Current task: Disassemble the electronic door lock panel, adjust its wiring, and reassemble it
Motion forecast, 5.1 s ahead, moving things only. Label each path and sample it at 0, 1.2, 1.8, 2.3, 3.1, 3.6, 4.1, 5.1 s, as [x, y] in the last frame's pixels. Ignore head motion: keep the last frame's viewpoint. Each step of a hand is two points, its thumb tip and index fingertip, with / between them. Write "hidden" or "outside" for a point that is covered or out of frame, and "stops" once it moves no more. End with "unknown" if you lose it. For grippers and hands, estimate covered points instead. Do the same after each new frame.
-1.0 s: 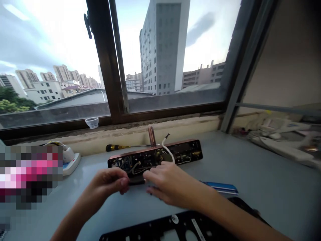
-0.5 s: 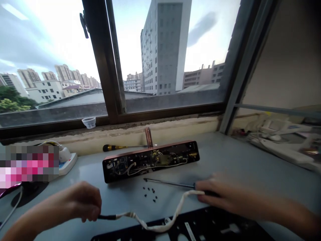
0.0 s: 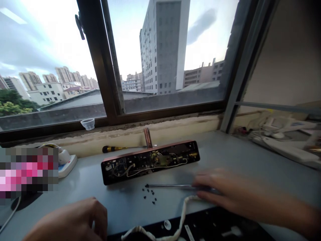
white sleeved cable harness: [170, 238] [175, 234] stops
blue-handled screwdriver: [191, 187] [185, 180] [191, 178] [192, 177] [193, 179] [207, 178] [212, 178] [238, 183]
bunch of small black screws: [149, 194] [152, 196] [153, 198] hidden hidden hidden [105, 208] [105, 208]
left hand: outside [147, 192]/[150, 198] [150, 197]/[157, 203] [152, 194]/[156, 200] [119, 200]/[124, 210] [107, 206]/[110, 216] [107, 165]/[107, 155] [115, 165]/[115, 160]
right hand: [191, 190]/[191, 194] [187, 181]/[188, 187] [192, 178]/[191, 184] [192, 177]/[191, 183] [194, 179]/[194, 185] [219, 181]/[216, 185] [225, 181]/[219, 183] [118, 169]/[123, 162]

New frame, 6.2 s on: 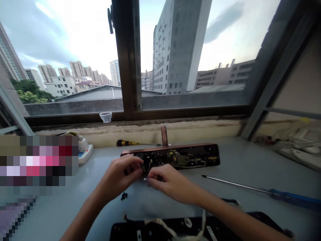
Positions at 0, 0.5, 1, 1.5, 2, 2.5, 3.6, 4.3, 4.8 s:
short gray ribbon cable: [144, 173] [146, 169] [138, 170] [137, 175] [151, 195] [165, 219] [153, 228] stops
left hand: [140, 170]/[143, 165] [136, 170]/[136, 167] [127, 163]/[128, 161] [127, 171]/[130, 161] [138, 188]/[141, 181] [145, 192]/[150, 188] [124, 157]/[123, 148] [132, 167]/[129, 151] [131, 168]/[130, 152]
right hand: [149, 181]/[149, 187] [161, 165]/[158, 168] [155, 164]/[151, 166] [153, 168]/[149, 171] [166, 184]/[165, 191] [177, 206]/[178, 214] [162, 182]/[161, 186] [138, 178]/[140, 169] unknown

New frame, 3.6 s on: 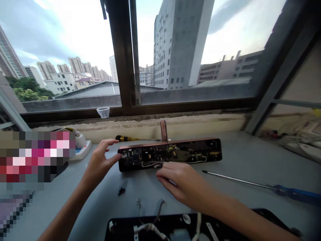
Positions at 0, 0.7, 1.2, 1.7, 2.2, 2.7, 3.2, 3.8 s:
long gray connector cable: [152, 164] hidden hidden hidden hidden [141, 165] [152, 164] [150, 165]
left hand: [121, 153]/[120, 143] [130, 163]/[127, 147] [129, 164]/[128, 147] [129, 166]/[129, 149] [129, 165]/[126, 145] [141, 164]/[143, 166] [137, 161]/[138, 168] [140, 160]/[140, 166]
right hand: [160, 178]/[159, 182] [137, 173]/[138, 164] unknown

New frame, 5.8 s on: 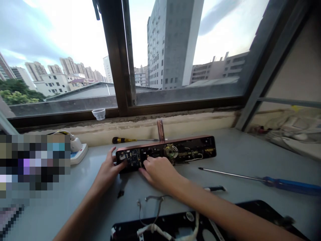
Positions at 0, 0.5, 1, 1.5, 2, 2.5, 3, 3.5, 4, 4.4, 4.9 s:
thin white wire: [193, 160] [193, 160] [191, 161] [180, 178] [189, 192] [188, 184] [220, 176] [180, 168] [210, 159] [182, 166] [182, 166]
brass cover plate: [180, 161] [180, 161] [180, 161] [180, 161] [187, 164] [171, 160] [154, 157] [147, 152] [195, 166] [235, 175] [241, 175]
left hand: [125, 160]/[116, 147] [126, 160]/[125, 151] [126, 160]/[125, 152] [122, 155]/[113, 148] [187, 171]/[179, 161] [172, 164]/[175, 171] [148, 160]/[149, 160] [141, 157]/[141, 156] [187, 168]/[186, 179] [232, 174]/[228, 176] [228, 172]/[226, 172]

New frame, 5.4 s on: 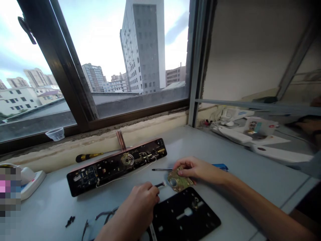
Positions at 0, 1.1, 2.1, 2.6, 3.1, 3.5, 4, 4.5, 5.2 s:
left hand: [155, 195]/[160, 200] [35, 171]/[39, 170] [69, 184]/[71, 180] [69, 182]/[75, 177] [69, 183]/[75, 178] [70, 182]/[76, 176] stops
right hand: [175, 174]/[174, 174] [168, 134]/[168, 133] [165, 139]/[161, 141] [166, 140]/[161, 143] [167, 141]/[162, 143] [167, 141]/[162, 142] [165, 142]/[161, 143] [165, 143]/[162, 143] [164, 145]/[162, 143]

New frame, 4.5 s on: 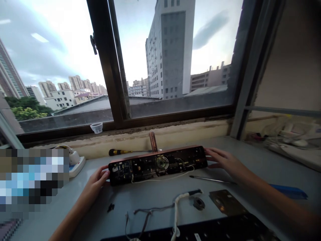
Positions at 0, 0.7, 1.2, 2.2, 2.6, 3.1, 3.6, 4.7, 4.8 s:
copper-edged door lock panel: [158, 165] [158, 165] [159, 165] [159, 165] [159, 164] [158, 166] [159, 167] [152, 166] [152, 166]
long gray connector cable: [153, 210] [153, 210] [153, 210] [153, 210] [153, 210] [153, 210] [141, 211] [133, 178] [136, 180]
left hand: [112, 170]/[113, 166] [112, 170]/[113, 166] [112, 170]/[113, 167] [112, 170]/[113, 166] [112, 170]/[113, 167] [112, 170]/[114, 168] [113, 169]/[115, 168] [122, 174]/[125, 177] [131, 180]/[134, 184]
right hand: [205, 151]/[200, 151] [205, 152]/[200, 151] [205, 152]/[200, 150] [205, 153]/[200, 151] [205, 153]/[201, 151] [163, 178]/[162, 182] [143, 206]/[141, 213] [140, 173]/[141, 178] [137, 178]/[136, 184]

